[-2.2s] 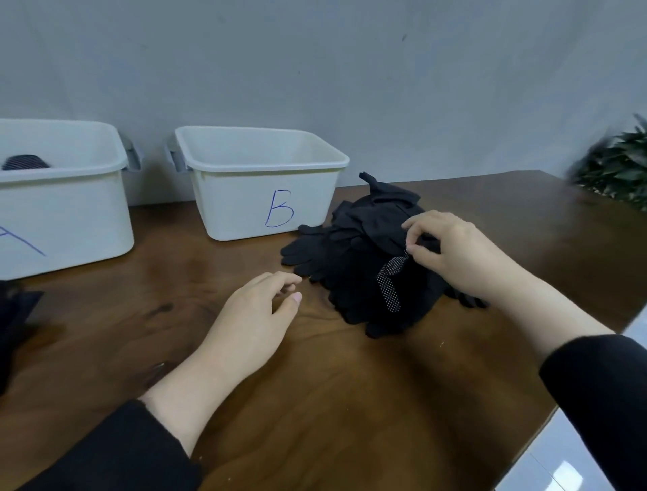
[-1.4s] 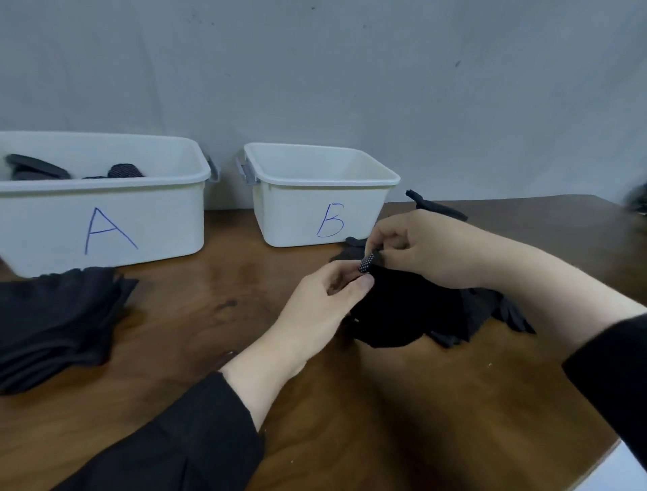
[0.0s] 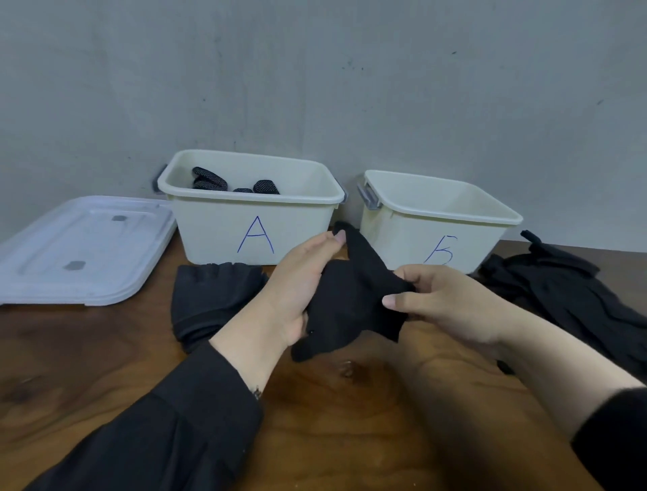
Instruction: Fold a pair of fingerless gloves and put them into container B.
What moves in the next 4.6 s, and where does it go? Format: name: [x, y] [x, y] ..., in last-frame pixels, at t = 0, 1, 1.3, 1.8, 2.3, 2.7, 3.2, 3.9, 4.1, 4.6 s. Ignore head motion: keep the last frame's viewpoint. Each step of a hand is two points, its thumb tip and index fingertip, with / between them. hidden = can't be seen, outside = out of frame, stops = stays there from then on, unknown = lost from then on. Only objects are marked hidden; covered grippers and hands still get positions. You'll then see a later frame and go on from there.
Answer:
black glove with dotted palm: [349, 297] [348, 311] [351, 314] [354, 318] [346, 309] stops
black glove with dotted palm: hidden hidden [572, 297] [572, 297] [572, 297] [572, 297] [572, 292] [584, 258] [538, 284] [387, 209]
left hand: [348, 235]/[359, 247] [300, 240]/[320, 235] [348, 314]/[345, 312] [356, 330]/[352, 320] [459, 319]/[458, 313] [455, 324]/[451, 317] [454, 319]/[451, 315] [394, 295]/[394, 295] [367, 317]/[366, 310] [318, 286]/[327, 274]
right hand: [384, 301]/[381, 299] [381, 339]/[381, 329] [371, 359]/[363, 352] [388, 334]/[381, 344] [496, 298]/[483, 298] [554, 271]/[508, 267] [539, 260]/[542, 257] [568, 194]/[559, 191] [531, 207]/[520, 213] [431, 170]/[415, 172]

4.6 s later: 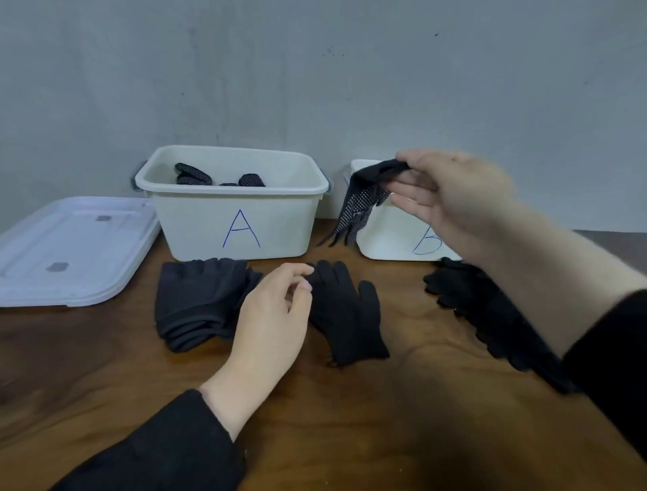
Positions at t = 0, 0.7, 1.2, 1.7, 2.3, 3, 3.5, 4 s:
black glove with dotted palm: [362, 197] [346, 302] [347, 305] [343, 304] [346, 312] [321, 313] [323, 302] [323, 302]
black glove with dotted palm: hidden [537, 280] [537, 280] [537, 280] [537, 280] [537, 280] [537, 280] [510, 265]
left hand: [303, 280]/[312, 267] [318, 305]/[325, 286] [310, 310]/[319, 289] [305, 311]/[316, 293] [311, 309]/[317, 286] [291, 310]/[292, 305] [416, 314]/[415, 306] [449, 318]/[452, 310]
right hand: [411, 158]/[396, 161] [358, 353]/[349, 334] [351, 347]/[351, 346] [351, 343]/[352, 353] [371, 326]/[365, 306] [346, 334]/[340, 307] [449, 282]/[436, 277] [495, 272]/[502, 257]

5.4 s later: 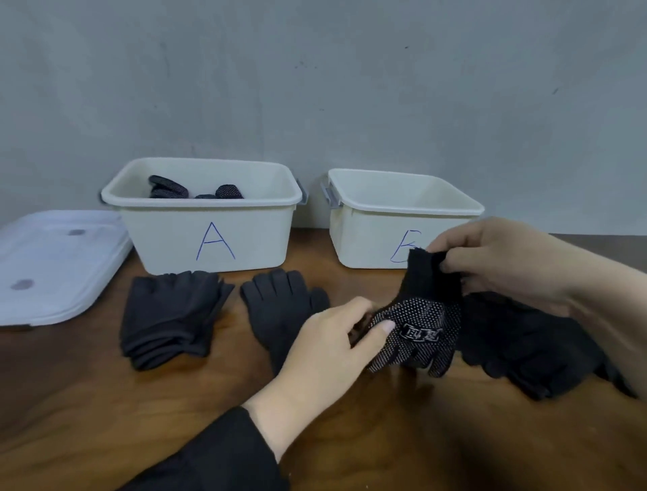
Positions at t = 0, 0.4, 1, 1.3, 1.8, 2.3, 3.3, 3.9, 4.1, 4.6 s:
black glove with dotted palm: [283, 309] [283, 309] [283, 309] [296, 324] [381, 304] [436, 279] [400, 221] [366, 318] [368, 316] [374, 318]
black glove with dotted palm: [420, 316] [398, 234] [371, 310] [379, 333] [379, 333] [379, 333] [379, 333] [379, 333] [375, 360] [392, 341]
left hand: [390, 319]/[384, 321] [306, 361]/[302, 340] [308, 350]/[303, 358] [290, 307]/[292, 319] [351, 292]/[365, 284] [333, 340]/[355, 333] [312, 312]/[326, 308] [346, 338]/[348, 325] [364, 351]/[363, 334] [362, 342]/[366, 345]
right hand: [440, 270]/[423, 277] [433, 219]/[412, 218] [358, 347]/[356, 357] [359, 332]/[350, 334] [398, 296]/[382, 293] [453, 269]/[453, 266] [431, 195]/[416, 200] [384, 380]/[372, 357] [382, 369]/[374, 355] [378, 372]/[374, 340]

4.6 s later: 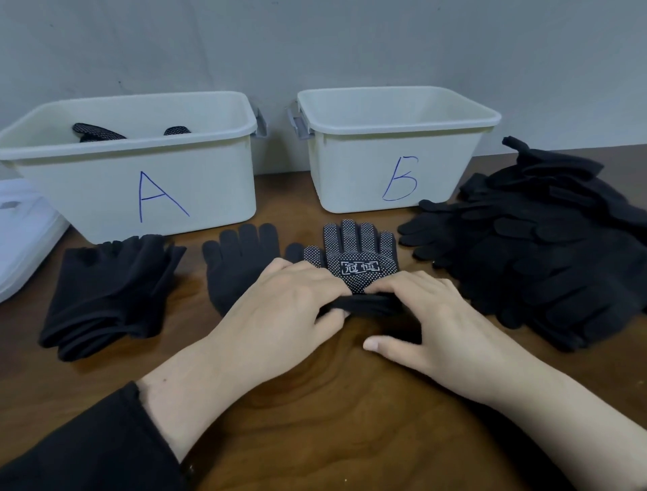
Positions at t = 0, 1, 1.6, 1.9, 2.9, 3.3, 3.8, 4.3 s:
black glove with dotted palm: [361, 271] [357, 264] [360, 262] [362, 268] [360, 265] [371, 277] [375, 286] [380, 295]
black glove with dotted palm: [366, 307] [356, 285] [361, 284] [363, 292] [363, 276] [370, 278] [373, 287] [375, 296]
left hand: [347, 302]/[354, 305] [348, 298]/[347, 274] [340, 283]/[345, 284] [346, 283]/[351, 287] [353, 281]/[358, 241] [347, 273]/[357, 257] [352, 269]/[359, 266] [351, 267]/[348, 258]
right hand: [367, 337]/[362, 298] [372, 306]/[361, 276] [384, 294]/[372, 283] [385, 298]/[383, 290] [374, 289]/[367, 265] [384, 285]/[373, 274] [382, 270]/[375, 272] [371, 288]/[365, 284]

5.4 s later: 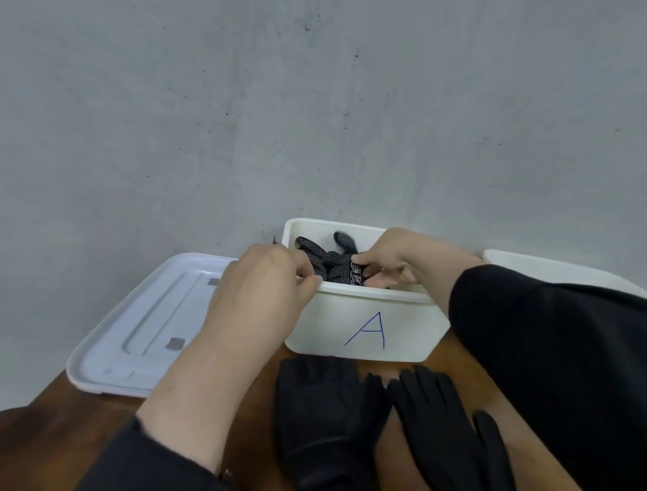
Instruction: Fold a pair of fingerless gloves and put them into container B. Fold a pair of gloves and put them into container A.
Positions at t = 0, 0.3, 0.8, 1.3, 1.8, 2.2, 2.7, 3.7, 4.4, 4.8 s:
black glove with dotted palm: hidden hidden hidden outside outside outside outside outside [580, 440] [533, 362]
left hand: [317, 269]/[312, 276] [315, 257]/[308, 261] [477, 434]/[464, 432] [592, 473]/[579, 467] outside outside outside outside outside [450, 449]/[429, 466]
right hand: [354, 261]/[362, 268] [372, 223]/[369, 236] outside outside outside outside outside outside [603, 342]/[609, 345] [576, 325]/[576, 325]

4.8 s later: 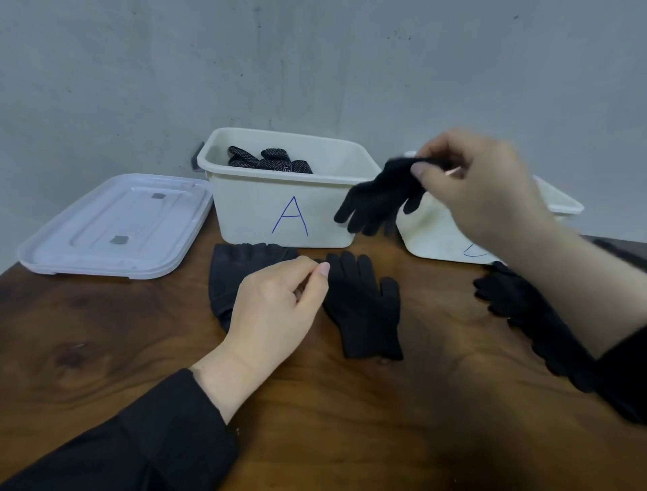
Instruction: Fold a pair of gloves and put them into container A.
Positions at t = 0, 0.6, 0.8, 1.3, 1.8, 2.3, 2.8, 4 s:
black glove with dotted palm: [364, 307] [364, 331] [364, 340] [365, 362] [357, 356] [371, 332] [362, 324] [368, 322]
black glove with dotted palm: [384, 195] [363, 296] [370, 297] [369, 301] [368, 301] [373, 298] [372, 288] [374, 292]
left hand: [320, 262]/[316, 288] [368, 342]/[358, 326] [369, 345]/[360, 333] [366, 345]/[354, 347] [385, 372]/[371, 337] [377, 321]/[370, 324] [357, 328]/[371, 290] [367, 309]/[370, 308]
right hand: [418, 165]/[418, 165] [388, 357]/[378, 337] [392, 358]/[380, 338] [391, 362]/[382, 335] [389, 345]/[385, 345] [387, 339]/[385, 335] [381, 321]/[382, 293] [396, 320]/[385, 317]

